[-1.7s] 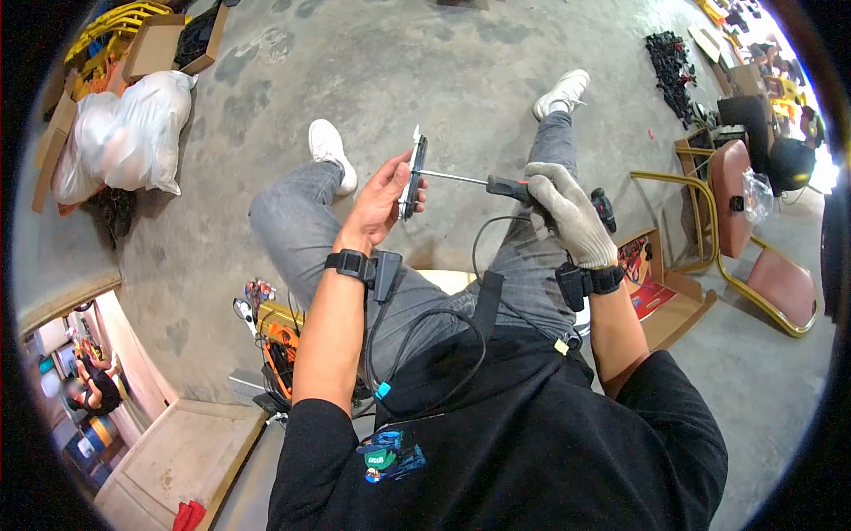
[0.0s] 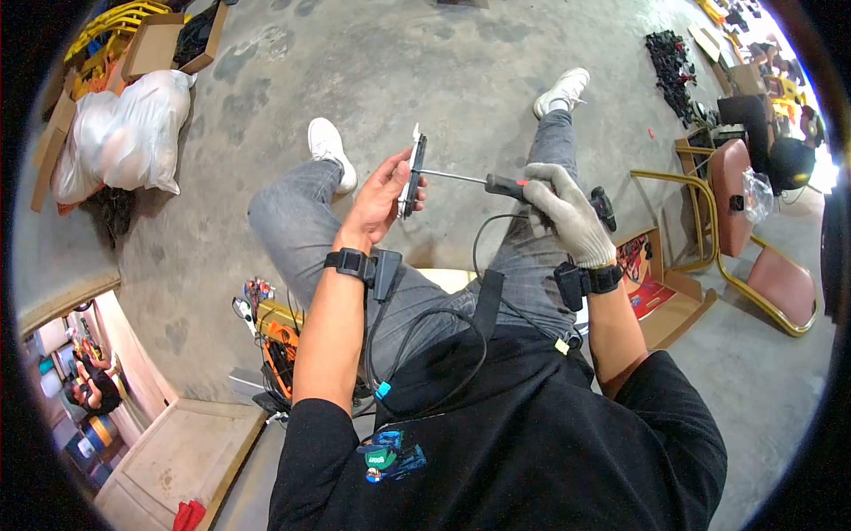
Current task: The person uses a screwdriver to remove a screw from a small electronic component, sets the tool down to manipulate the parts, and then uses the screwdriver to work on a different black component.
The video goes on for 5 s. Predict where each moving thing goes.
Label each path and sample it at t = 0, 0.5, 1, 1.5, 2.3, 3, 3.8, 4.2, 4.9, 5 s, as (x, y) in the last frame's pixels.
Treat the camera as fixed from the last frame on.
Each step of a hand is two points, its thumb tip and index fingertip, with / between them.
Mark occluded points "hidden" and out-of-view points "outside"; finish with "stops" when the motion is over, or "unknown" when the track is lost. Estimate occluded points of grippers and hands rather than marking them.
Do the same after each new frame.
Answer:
right hand: (530, 192)/(531, 172) (529, 194)/(528, 178) (531, 191)/(529, 175) (532, 179)/(524, 183) (542, 183)/(532, 186) (539, 187)/(531, 190) (540, 193)/(533, 192) (542, 191)/(532, 188) (544, 195)/(534, 186) (545, 192)/(538, 178)

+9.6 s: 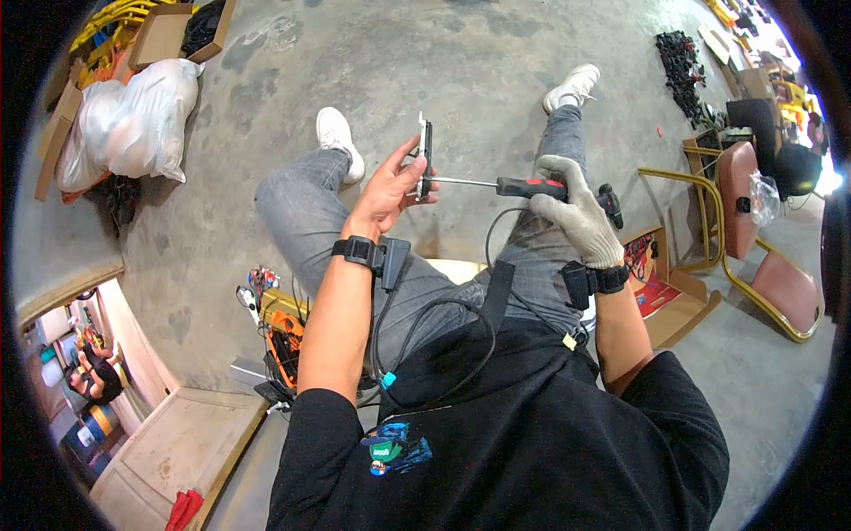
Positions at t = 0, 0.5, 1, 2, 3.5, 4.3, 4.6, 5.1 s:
black and red screwdriver: (504, 186) (504, 184) (505, 187) (503, 186) (534, 152) (501, 159) (469, 164) (490, 136)
black oval electronic component: (425, 159) (425, 159) (426, 159) (425, 159) (435, 172) (459, 157) (432, 161) (391, 160)
left hand: (422, 159)/(418, 140) (422, 158)/(418, 140) (421, 157)/(417, 139) (420, 155)/(418, 139) (411, 148)/(436, 164) (414, 149)/(431, 143) (418, 148)/(427, 137) (385, 147)/(392, 136)
right hand: (538, 192)/(542, 166) (542, 190)/(542, 169) (541, 191)/(538, 176) (540, 190)/(539, 172) (539, 188)/(527, 177) (481, 179)/(475, 172) (449, 184)/(440, 171) (473, 151)/(470, 154)

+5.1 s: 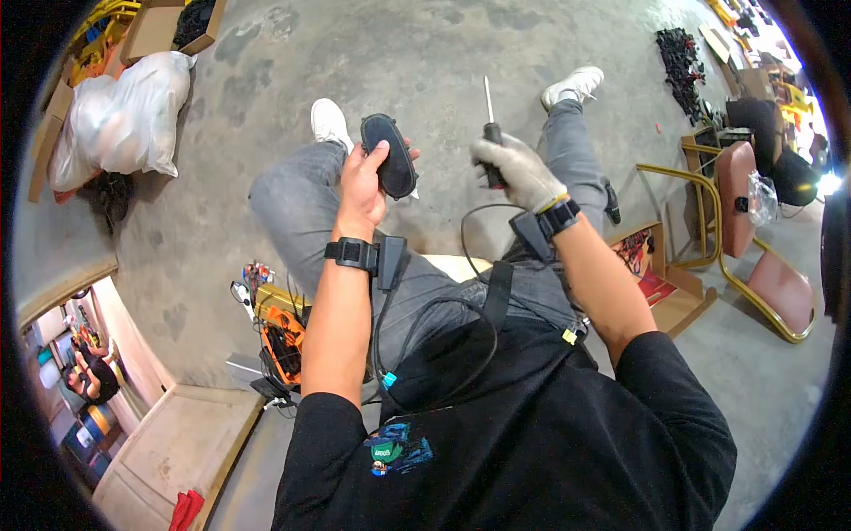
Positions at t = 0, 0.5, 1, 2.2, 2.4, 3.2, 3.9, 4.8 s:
black and red screwdriver: (492, 131) (478, 211) (470, 219) (454, 207) (457, 193) (485, 167) (484, 182) (488, 181)
black oval electronic component: (390, 155) (389, 161) (389, 161) (386, 162) (386, 158) (406, 161) stops
left hand: (384, 141)/(391, 130) (389, 155)/(390, 143) (391, 162)/(389, 146) (388, 162)/(384, 144) (389, 158)/(374, 136) (406, 148)/(418, 146) (405, 149)/(414, 149) (411, 152)/(416, 153)
right hand: (475, 146)/(471, 149) (482, 206)/(485, 205) (476, 224)/(478, 227) (456, 212)/(461, 214) (459, 201)/(464, 203) (506, 191)/(493, 167) (505, 207)/(492, 182) (509, 207)/(495, 181)

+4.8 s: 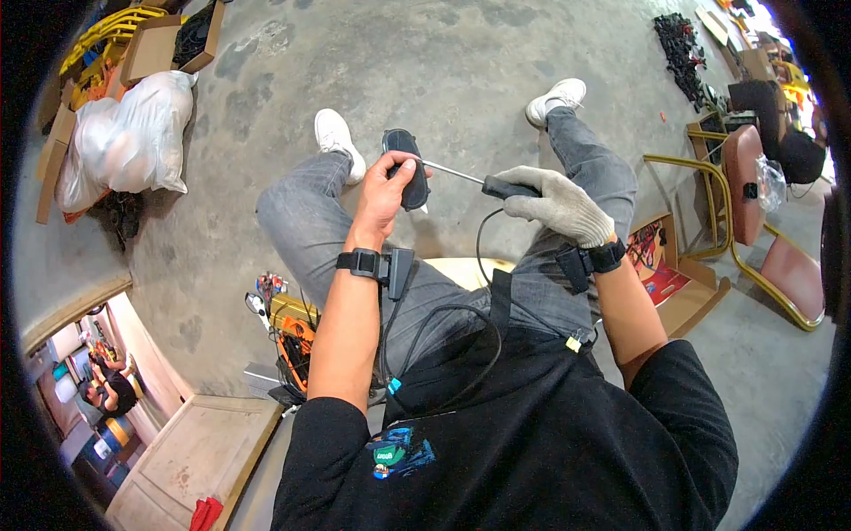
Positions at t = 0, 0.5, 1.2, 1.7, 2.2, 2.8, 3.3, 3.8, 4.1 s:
black and red screwdriver: (489, 185) (492, 171) (506, 147) (493, 141) (491, 141) (492, 142) stops
left hand: (412, 160)/(418, 160) (413, 161)/(417, 162) (413, 160)/(406, 142) (413, 168)/(405, 144) (418, 185)/(403, 134) stops
right hand: (512, 210)/(497, 184) (524, 182)/(521, 160) (542, 155)/(541, 139) (533, 156)/(533, 133) (528, 157)/(530, 134) (529, 157)/(531, 134) (531, 157)/(535, 133) (531, 163)/(540, 136) (528, 165)/(539, 138)

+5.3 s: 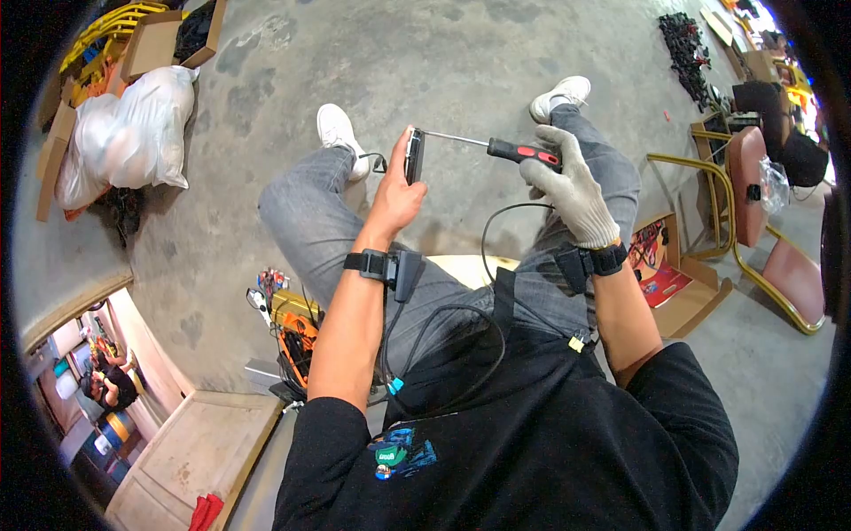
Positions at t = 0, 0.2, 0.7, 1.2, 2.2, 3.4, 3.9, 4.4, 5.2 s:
right hand: (532, 162)/(541, 139) (531, 162)/(540, 138) (530, 163)/(539, 137) (528, 160)/(536, 144) (527, 163)/(534, 144) (526, 163)/(538, 139) (526, 163)/(533, 145) (525, 165)/(531, 147) (528, 159)/(526, 151)

